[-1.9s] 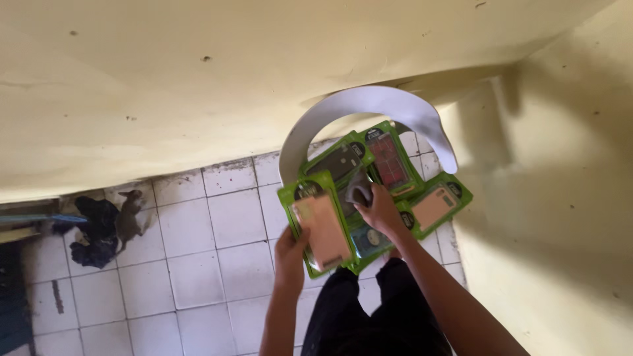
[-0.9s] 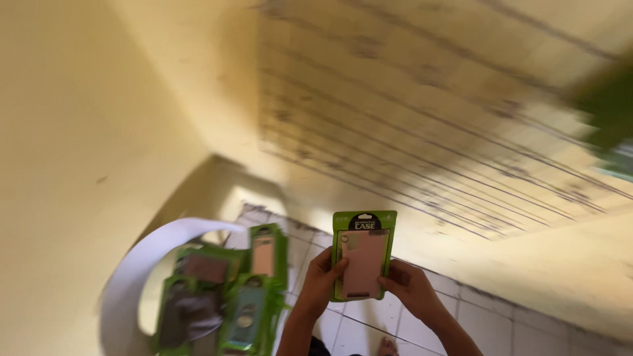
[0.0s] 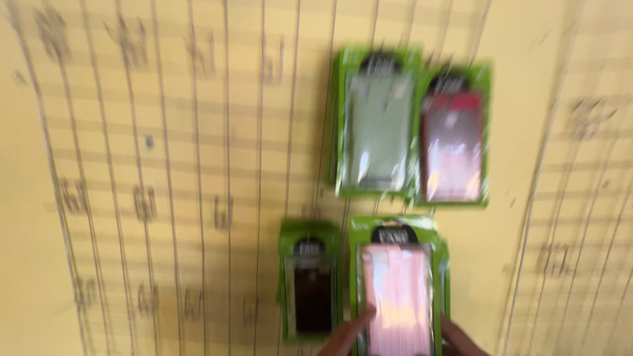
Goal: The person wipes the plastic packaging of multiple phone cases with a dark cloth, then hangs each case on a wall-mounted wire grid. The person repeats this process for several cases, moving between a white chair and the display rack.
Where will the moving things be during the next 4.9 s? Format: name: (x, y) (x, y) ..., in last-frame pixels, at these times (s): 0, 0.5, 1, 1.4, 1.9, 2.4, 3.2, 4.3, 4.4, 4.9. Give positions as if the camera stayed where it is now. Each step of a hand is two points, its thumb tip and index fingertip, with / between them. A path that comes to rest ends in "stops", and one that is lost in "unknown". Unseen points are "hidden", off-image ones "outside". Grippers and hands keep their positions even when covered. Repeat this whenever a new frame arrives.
pink phone case in green packaging: (396, 292) (370, 102) (361, 84) (372, 126) hidden hidden hidden hidden hidden hidden
left hand: (381, 350)/(375, 305) (372, 139)/(346, 90) (359, 132)/(333, 83) (323, 247)/(311, 212) outside outside outside outside outside outside
right hand: (422, 344)/(435, 299) (401, 136)/(397, 97) (395, 141)/(390, 92) (379, 280)/(371, 245) outside outside outside outside outside outside

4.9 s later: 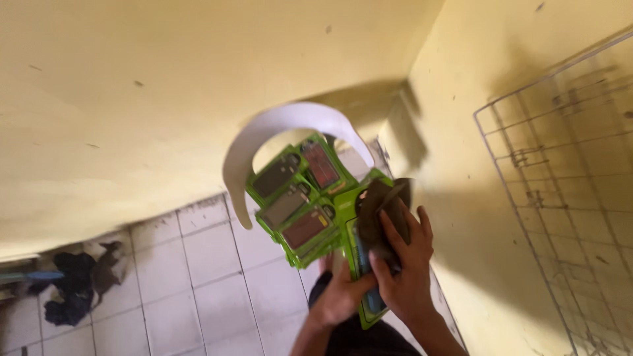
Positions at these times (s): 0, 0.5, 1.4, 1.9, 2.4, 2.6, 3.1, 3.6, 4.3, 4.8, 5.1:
blue cartoon phone case in green packaging: (364, 265) (367, 235) (375, 209) (379, 220) (431, 276) (421, 299) (376, 228) (389, 234) (367, 239) (357, 254) (312, 251)
dark cloth: (384, 220) (395, 283) (535, 242) (405, 262) (460, 234) (441, 237) (452, 266) (410, 271) (400, 260) (390, 240) (320, 199)
left hand: (379, 274)/(387, 253) (323, 239)/(390, 221) (337, 209)/(351, 198) (338, 209)/(377, 201) (385, 237)/(407, 226) (384, 237)/(409, 213) (326, 203)/(361, 183) (344, 217)/(389, 200) (327, 220)/(370, 204) (333, 232)/(364, 208) (300, 234)/(330, 218)
right hand: (379, 255)/(386, 221) (375, 347)/(364, 311) (522, 236)/(502, 224) (414, 313)/(392, 273) (425, 285)/(430, 239) (411, 277)/(425, 215) (454, 265)/(437, 256) (407, 317)/(390, 274) (390, 308)/(383, 274) (380, 267)/(377, 244) (319, 219)/(344, 190)

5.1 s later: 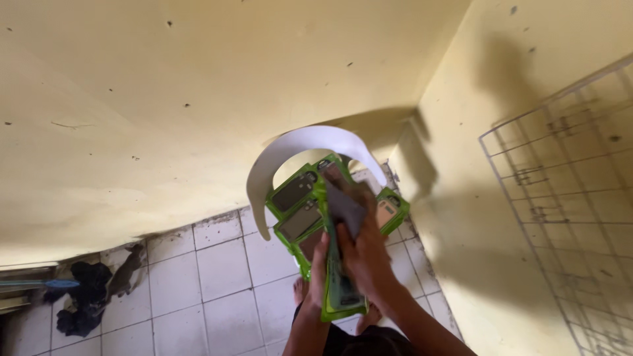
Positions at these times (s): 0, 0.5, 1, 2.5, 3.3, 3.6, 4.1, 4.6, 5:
blue cartoon phone case in green packaging: (336, 252) (276, 219) (273, 212) outside hidden hidden hidden hidden hidden
dark cloth: (344, 206) (316, 213) (317, 205) hidden hidden hidden hidden hidden hidden
left hand: (323, 240)/(347, 226) (258, 211)/(257, 200) (263, 199)/(264, 184) outside unknown
right hand: (342, 224)/(361, 199) (316, 212)/(322, 225) (319, 216)/(327, 209) outside unknown

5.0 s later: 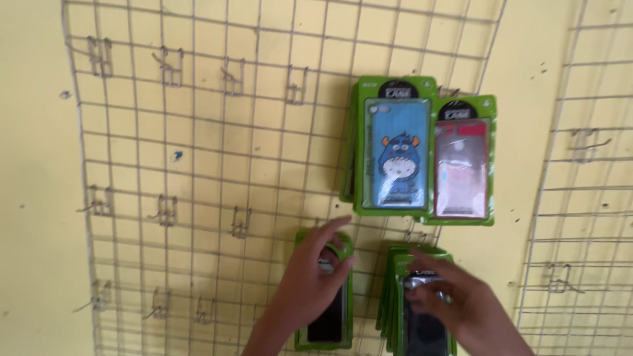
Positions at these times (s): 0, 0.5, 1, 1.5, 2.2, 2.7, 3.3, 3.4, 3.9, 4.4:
left hand: (354, 263)/(349, 219) outside outside outside outside outside outside outside outside outside
right hand: (419, 293)/(413, 253) outside outside outside outside outside outside outside outside outside

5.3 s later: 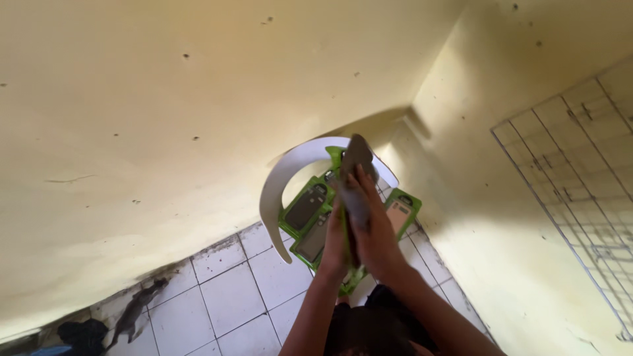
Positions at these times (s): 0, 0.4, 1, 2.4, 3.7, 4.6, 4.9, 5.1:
maroon phone case in green packaging: (344, 213) (349, 228) (319, 207) (367, 238) (281, 231) (380, 243) (494, 310) outside
dark cloth: (357, 180) (450, 176) (340, 213) (409, 204) (375, 254) (330, 228) stops
left hand: (335, 202)/(349, 187) (327, 221)/(357, 200) (289, 191)/(321, 168) (364, 226)/(357, 201) (249, 207)/(257, 210) (348, 227)/(358, 232) (462, 280)/(464, 277) outside/(515, 337)
right hand: (358, 214)/(358, 185) (447, 186)/(435, 183) (336, 267)/(322, 230) (414, 189)/(399, 187) (367, 248)/(376, 233) (370, 278)/(383, 249) (501, 328)/(509, 316) outside

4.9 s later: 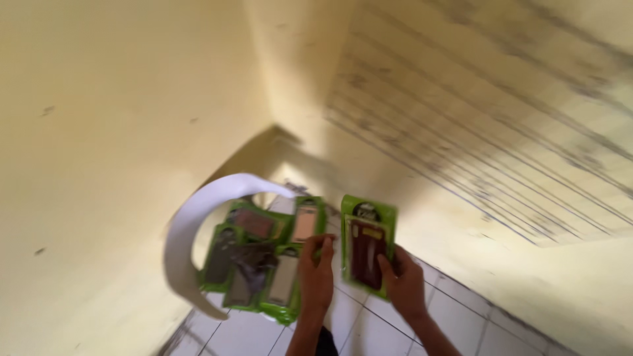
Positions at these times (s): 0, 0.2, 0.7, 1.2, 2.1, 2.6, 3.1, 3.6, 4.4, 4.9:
maroon phone case in green packaging: (367, 247) (431, 271) (530, 282) outside hidden hidden hidden hidden hidden hidden
dark cloth: (251, 261) (251, 261) (251, 261) (251, 261) (251, 261) (251, 261) (251, 261) (251, 261) (256, 258) (269, 247)
left hand: (328, 239)/(334, 235) (395, 274)/(390, 258) (486, 277)/(486, 267) outside unknown
right hand: (383, 257)/(386, 244) (445, 278)/(441, 263) (519, 314)/(526, 285) outside unknown

